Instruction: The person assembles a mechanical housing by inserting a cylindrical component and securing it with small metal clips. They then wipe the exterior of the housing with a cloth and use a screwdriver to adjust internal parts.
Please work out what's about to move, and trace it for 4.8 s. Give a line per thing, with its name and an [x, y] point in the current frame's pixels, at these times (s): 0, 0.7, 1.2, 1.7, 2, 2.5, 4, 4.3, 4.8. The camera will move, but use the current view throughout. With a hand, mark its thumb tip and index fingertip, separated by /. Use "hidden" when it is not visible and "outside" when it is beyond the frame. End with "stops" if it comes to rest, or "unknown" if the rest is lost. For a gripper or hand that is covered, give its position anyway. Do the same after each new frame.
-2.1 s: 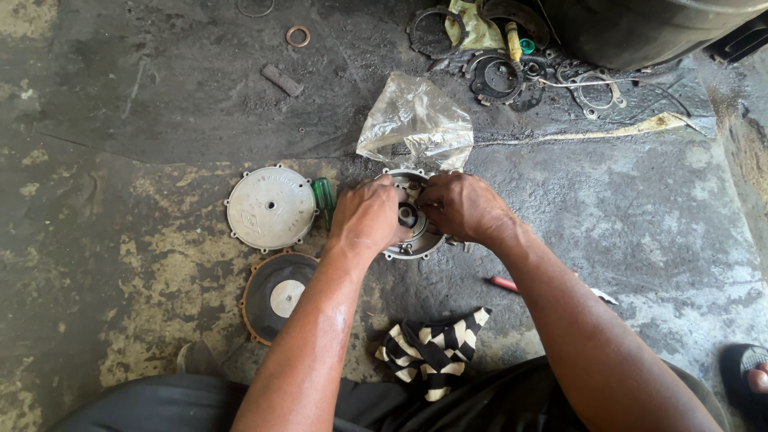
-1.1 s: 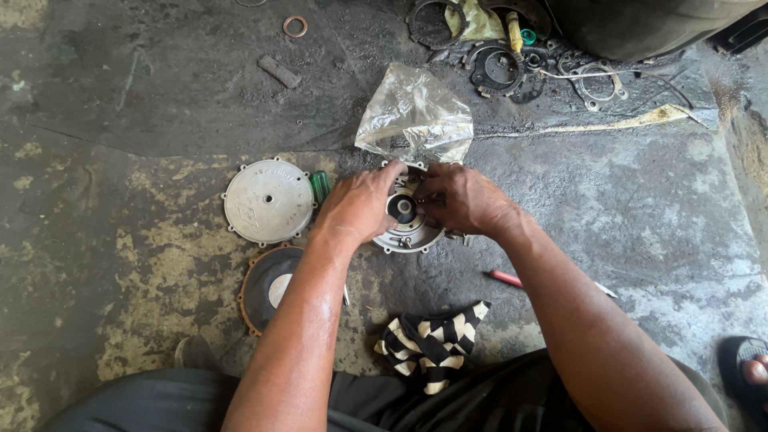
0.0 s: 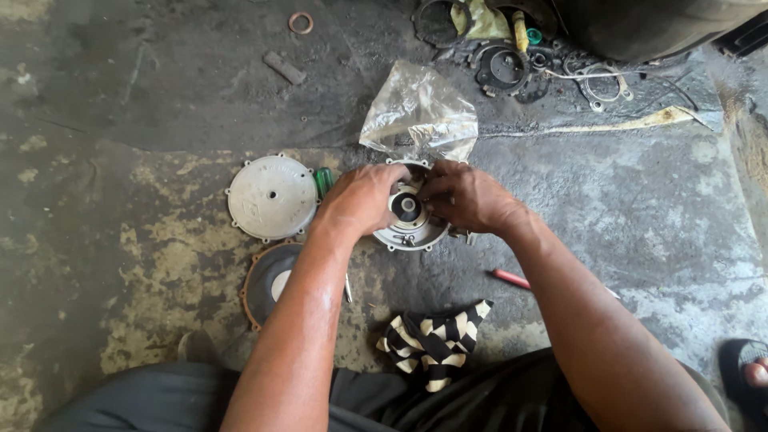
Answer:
small metal lever clip: [409, 181] [410, 180] [408, 182] [408, 180] [406, 180] [374, 170] [377, 172] [400, 166] [407, 169]
left hand: [393, 218]/[407, 171] [376, 200]/[404, 181] [373, 199]/[403, 179] [373, 196]/[399, 180] [377, 197]/[405, 175] [355, 176]/[381, 165] [382, 172]/[382, 164] [403, 171]/[400, 166] [412, 169]/[411, 178]
right hand: [426, 210]/[422, 196] [428, 205]/[423, 195] [425, 205]/[427, 194] [422, 205]/[423, 195] [413, 212]/[411, 208] [379, 219]/[381, 214] [391, 213]/[392, 205] [412, 174]/[417, 169] [422, 176]/[415, 175]

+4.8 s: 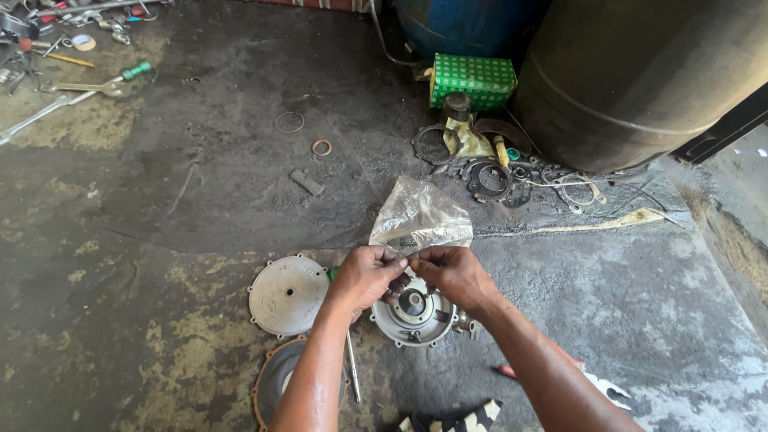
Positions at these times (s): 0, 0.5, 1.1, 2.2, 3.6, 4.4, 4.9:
small metal lever clip: [402, 260] [410, 263] [409, 254] [410, 232] [412, 230] [404, 289] [397, 287]
left hand: [406, 260]/[406, 267] [410, 262]/[405, 270] [409, 250]/[417, 248] [419, 237]/[423, 212] [410, 236]/[410, 235] [374, 289]/[379, 265] [373, 289]/[378, 264]
right hand: [415, 266]/[410, 265] [418, 266]/[413, 266] [419, 258]/[420, 250] [432, 232]/[429, 218] [425, 235]/[421, 235] [394, 297]/[394, 284] [395, 300]/[389, 289]

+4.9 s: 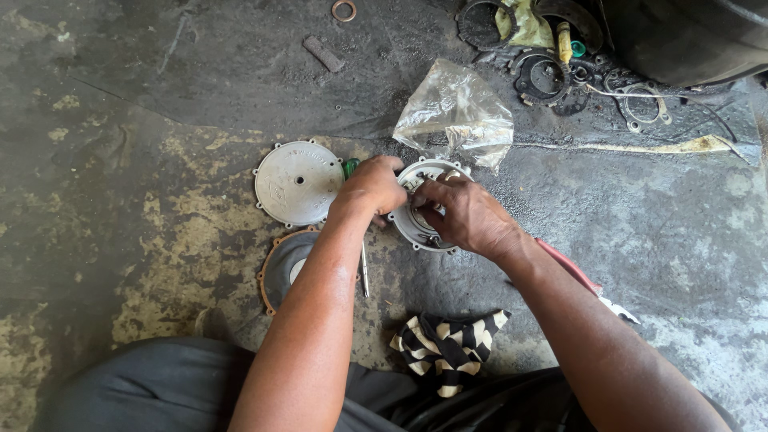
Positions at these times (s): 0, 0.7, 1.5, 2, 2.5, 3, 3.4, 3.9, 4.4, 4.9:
small metal lever clip: [427, 202] [419, 193] [416, 198] [414, 196] [417, 196] [414, 194] [416, 192] [424, 181] [446, 182] [418, 175]
left hand: [398, 200]/[405, 172] [393, 196]/[403, 169] [393, 195]/[403, 173] [404, 199]/[402, 184] [406, 198]/[403, 186] [405, 197]/[403, 184] [402, 197]/[399, 185] [427, 190]/[415, 182] [444, 188]/[444, 177] [422, 177]/[417, 171]
right hand: [424, 215]/[418, 202] [423, 222]/[416, 211] [412, 222]/[419, 212] [414, 227]/[416, 207] [419, 227]/[418, 205] [422, 222]/[414, 211] [415, 222]/[424, 209] [429, 242]/[452, 239] [456, 179]/[455, 201] [440, 241]/[453, 233]

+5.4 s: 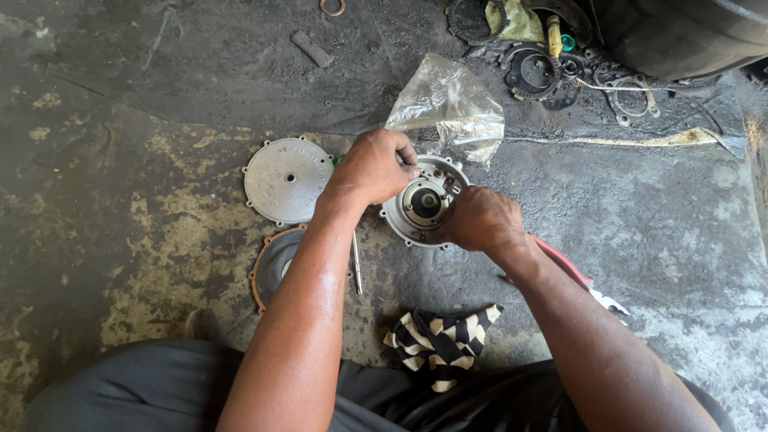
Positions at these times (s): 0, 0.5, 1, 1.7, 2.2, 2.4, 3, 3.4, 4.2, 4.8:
small metal lever clip: [413, 168] [433, 168] [434, 168] [435, 165] [406, 157] [411, 167] [418, 176] [423, 175] [428, 178] [431, 181]
left hand: [416, 171]/[412, 167] [430, 166]/[434, 165] [430, 167]/[433, 166] [436, 164]/[434, 163] [410, 156]/[401, 153] [411, 169]/[405, 168] [410, 182]/[412, 172] [423, 185]/[412, 168] [421, 186]/[415, 179] [421, 190]/[420, 183]
right hand: [423, 240]/[461, 231] [444, 177]/[440, 178] [443, 171]/[441, 180] [439, 175]/[441, 166] [433, 181]/[430, 171] [429, 187]/[428, 176] [435, 187]/[425, 184] [452, 175]/[432, 177] [446, 228]/[446, 224] [436, 224]/[419, 230]

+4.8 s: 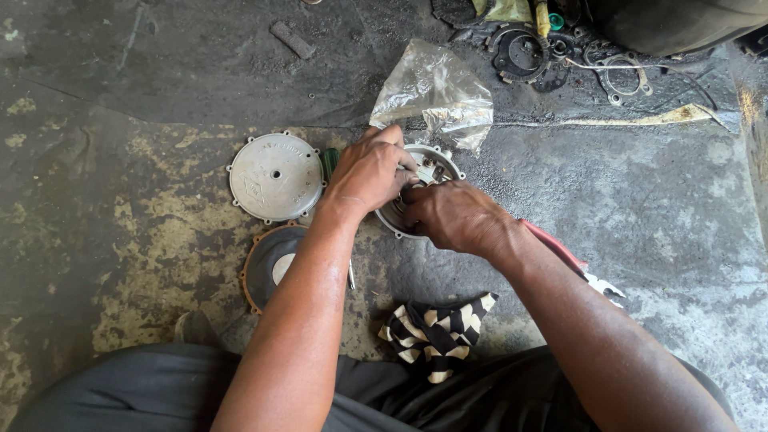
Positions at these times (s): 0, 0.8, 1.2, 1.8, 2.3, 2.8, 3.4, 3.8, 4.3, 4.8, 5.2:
small metal lever clip: [421, 172] [420, 171] [421, 173] [421, 170] [423, 170] [423, 171] [437, 146] [435, 138] [438, 133] [402, 134] [390, 125]
small metal screw: hidden hidden hidden hidden [452, 151] [453, 145] [444, 140] [441, 135] [450, 122] [437, 188] [425, 203]
left hand: [412, 182]/[410, 175] [412, 179]/[410, 167] [408, 172]/[412, 170] [409, 179]/[412, 174] [414, 182]/[409, 169] [413, 182]/[410, 171] [439, 149]/[437, 143] [435, 137]/[435, 133] [442, 134]/[446, 120] [414, 137]/[415, 132] [401, 125]/[402, 119]
right hand: [427, 216]/[410, 223] [427, 219]/[403, 210] [421, 221]/[416, 221] [426, 208]/[419, 209] [454, 157]/[455, 154] [455, 150]/[455, 146] [448, 139]/[445, 140] [448, 140]/[441, 139] [457, 126]/[450, 127] [444, 194]/[441, 188] [433, 208]/[427, 206]

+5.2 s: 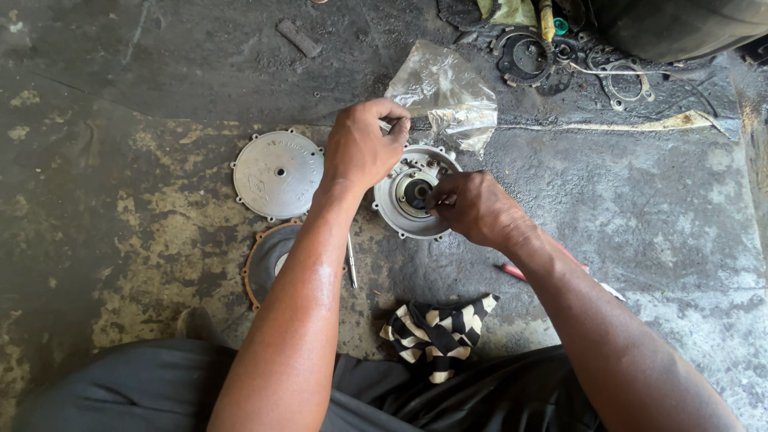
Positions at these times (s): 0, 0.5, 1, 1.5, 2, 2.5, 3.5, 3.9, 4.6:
small metal lever clip: [395, 124] [391, 130] [390, 131] [384, 140] [398, 157] [383, 136] [411, 162] [409, 162] [415, 169]
left hand: [405, 124]/[407, 118] [396, 129]/[390, 130] [391, 134]/[388, 136] [389, 142]/[384, 140] [376, 163]/[381, 167] [383, 139]/[385, 137] [382, 155]/[390, 165] [380, 181]/[383, 175] [397, 159]/[392, 130]
right hand: [436, 207]/[430, 205] [432, 209]/[425, 205] [423, 206]/[442, 216] [422, 206]/[453, 225] [420, 166]/[422, 161] [402, 167]/[408, 155] [455, 126]/[452, 125] [453, 124]/[450, 125] [490, 266]/[474, 265]

